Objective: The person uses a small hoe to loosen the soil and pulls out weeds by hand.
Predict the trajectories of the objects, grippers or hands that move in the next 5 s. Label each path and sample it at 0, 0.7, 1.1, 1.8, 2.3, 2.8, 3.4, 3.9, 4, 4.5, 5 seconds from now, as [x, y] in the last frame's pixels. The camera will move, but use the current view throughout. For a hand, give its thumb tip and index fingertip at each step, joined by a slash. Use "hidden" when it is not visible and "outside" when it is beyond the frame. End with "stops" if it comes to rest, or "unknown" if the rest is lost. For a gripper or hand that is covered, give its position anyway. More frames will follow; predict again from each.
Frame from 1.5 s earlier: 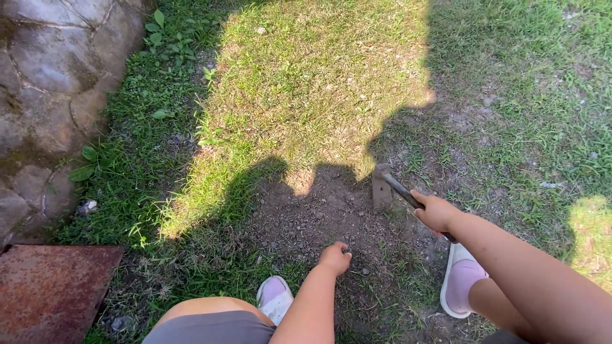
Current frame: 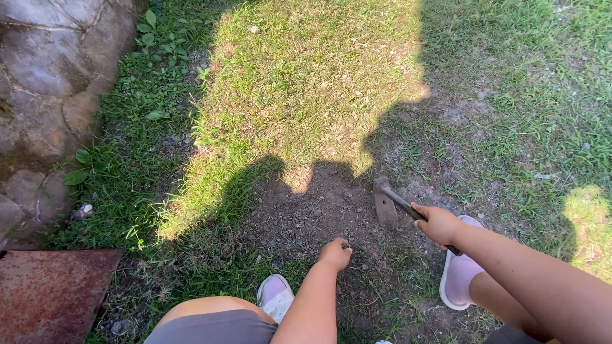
small hand hoe with dark handle: [403, 204] [400, 194] [395, 207] [414, 187] [422, 150] [401, 168] [410, 188] [422, 190] [424, 187] [423, 197] [399, 137]
right hand: [416, 223]/[410, 201] [411, 217]/[409, 195] [410, 230]/[407, 205] [423, 208]/[424, 185] [423, 187]/[430, 163] [407, 196]/[412, 173] [418, 207]/[417, 186] [431, 209]/[432, 190] [430, 205]/[431, 186] [428, 215]/[432, 197] [400, 171]/[408, 147]

